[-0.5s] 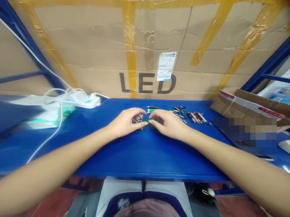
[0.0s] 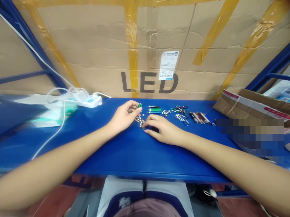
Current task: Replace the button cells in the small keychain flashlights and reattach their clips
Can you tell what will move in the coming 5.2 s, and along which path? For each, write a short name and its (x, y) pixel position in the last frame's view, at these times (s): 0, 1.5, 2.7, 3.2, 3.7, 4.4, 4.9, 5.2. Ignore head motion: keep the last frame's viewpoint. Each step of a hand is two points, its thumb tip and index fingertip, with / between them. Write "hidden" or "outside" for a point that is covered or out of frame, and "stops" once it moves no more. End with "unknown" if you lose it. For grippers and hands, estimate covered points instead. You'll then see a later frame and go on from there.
green keychain flashlight body: (139, 107) (143, 118) (148, 123) (149, 121) (148, 125) (142, 112) (145, 116) (146, 117)
silver button cell: hidden (149, 129) (154, 123) (151, 119) (149, 125) hidden hidden hidden
silver button cell: hidden hidden hidden hidden hidden (149, 126) (151, 126) (155, 126)
left hand: (142, 109)/(140, 107) (148, 123)/(145, 120) (153, 127)/(151, 124) (154, 127)/(153, 121) (153, 130)/(153, 125) (148, 115)/(145, 111) (151, 120)/(148, 115) (150, 121)/(148, 116)
right hand: (146, 130)/(143, 129) (150, 130)/(150, 130) (157, 123)/(155, 124) (155, 119)/(153, 121) (155, 119)/(150, 118) (152, 125)/(148, 125) (153, 127)/(152, 126) (157, 128)/(154, 126)

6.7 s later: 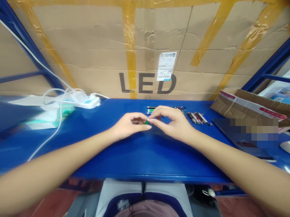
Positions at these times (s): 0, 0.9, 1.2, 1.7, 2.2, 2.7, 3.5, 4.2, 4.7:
green keychain flashlight body: (147, 122) (142, 114) (143, 115) (144, 121) (145, 122) (147, 121) (132, 104) (133, 110) (140, 121)
silver button cell: hidden hidden (147, 127) (149, 126) (151, 116) (149, 118) hidden hidden hidden
silver button cell: hidden hidden hidden hidden hidden hidden (148, 118) (141, 115) (143, 119)
left hand: (151, 128)/(150, 122) (148, 117)/(146, 114) (148, 119)/(146, 115) (151, 123)/(148, 120) (151, 125)/(149, 121) (152, 126)/(150, 121) (138, 104)/(136, 102) (138, 112)/(137, 110) (144, 124)/(143, 120)
right hand: (151, 119)/(150, 121) (149, 129)/(141, 128) (150, 127)/(147, 127) (151, 127)/(150, 127) (150, 117)/(152, 117) (149, 118)/(150, 118) (150, 119)/(148, 117) (142, 114)/(142, 114) (141, 120)/(145, 120)

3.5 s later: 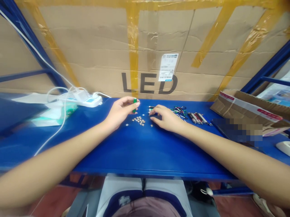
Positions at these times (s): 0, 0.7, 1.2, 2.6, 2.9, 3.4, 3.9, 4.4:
green keychain flashlight body: (135, 102) (136, 108) (143, 119) (146, 119) (146, 119) (147, 120) stops
silver button cell: (150, 117) (143, 114) (145, 117) (152, 124) (152, 125) (149, 116) hidden hidden
left hand: (141, 103)/(138, 101) (141, 111)/(139, 109) (146, 122)/(146, 119) (150, 122)/(148, 118) (150, 122)/(148, 118) (153, 124)/(150, 120) (153, 122)/(150, 118) (154, 123)/(153, 121)
right hand: (152, 118)/(150, 116) (144, 113)/(144, 113) (144, 118)/(147, 119) (154, 125)/(152, 126) (152, 125)/(152, 126) (149, 116)/(150, 117) (152, 119)/(149, 121) (171, 110)/(174, 110)

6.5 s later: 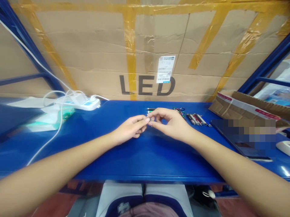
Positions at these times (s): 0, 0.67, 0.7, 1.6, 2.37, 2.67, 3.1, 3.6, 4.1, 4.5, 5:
green keychain flashlight body: (145, 120) (142, 121) (142, 121) (143, 121) (147, 125) (146, 126) (143, 127) (149, 126) (146, 121) (149, 123) (191, 117)
silver flashlight end cap: (150, 120) (151, 121) (151, 121) (151, 119) (152, 123) (152, 126) (151, 125) (153, 124) (153, 119) hidden hidden
left hand: (151, 118)/(148, 126) (152, 121)/(150, 124) (152, 121)/(150, 125) (152, 121)/(149, 126) (152, 124)/(151, 132) (154, 126)/(155, 134) (152, 127)/(150, 134) (150, 128)/(152, 126) (149, 122)/(147, 121) (152, 125)/(149, 127) (148, 118)/(146, 121)
right hand: (150, 122)/(148, 119) (150, 126)/(152, 123) (150, 124)/(153, 123) (152, 120)/(155, 127) (154, 122)/(160, 129) (156, 126)/(158, 133) (152, 124)/(157, 132) (150, 121)/(158, 130) (154, 122)/(155, 122) (150, 128)/(148, 127) (192, 122)/(193, 122)

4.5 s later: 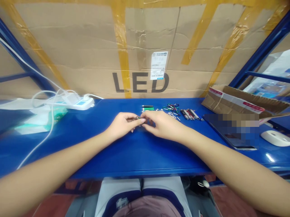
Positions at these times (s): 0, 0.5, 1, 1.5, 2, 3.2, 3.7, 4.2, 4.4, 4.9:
green keychain flashlight body: (142, 119) (183, 113) (182, 113) stops
blue keychain flashlight body: hidden (148, 113) (148, 113) (147, 113) (148, 113) (135, 110) (138, 114) (141, 117) (141, 116) (139, 115)
silver button cell: hidden hidden hidden hidden hidden (140, 126) (143, 127) (143, 113) (142, 114) hidden
left hand: (146, 122)/(143, 124) (142, 115)/(140, 118) (138, 113)/(138, 114) (129, 115)/(134, 112) (127, 106)/(133, 107) (138, 112)/(138, 112) (140, 118)/(141, 115) (144, 121)/(144, 119) (144, 121)/(144, 118) (142, 117)/(142, 114)
right hand: (144, 125)/(142, 123) (185, 117)/(186, 117) (157, 111)/(155, 109) (153, 115)/(153, 114) (152, 115)/(151, 113) (142, 126)/(142, 124) (143, 127)/(144, 128) (145, 113)/(145, 114) (145, 114)/(144, 116) (145, 122)/(143, 121)

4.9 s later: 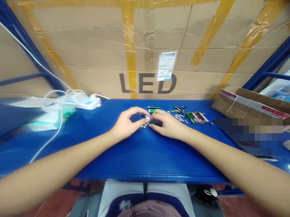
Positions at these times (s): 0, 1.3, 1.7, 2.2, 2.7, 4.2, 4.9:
blue keychain flashlight body: (147, 117) (146, 116) (143, 113) (144, 113) (146, 117) (144, 115) (147, 120)
silver button cell: hidden hidden hidden (145, 127) (151, 114) hidden hidden
silver button cell: hidden hidden hidden hidden (151, 127) (151, 127) (151, 115)
right hand: (151, 124)/(149, 123) (153, 116)/(148, 114) (148, 125)/(143, 121) (146, 128)/(145, 127) (151, 115)/(153, 115) (154, 124)/(153, 122) (151, 115)/(152, 115)

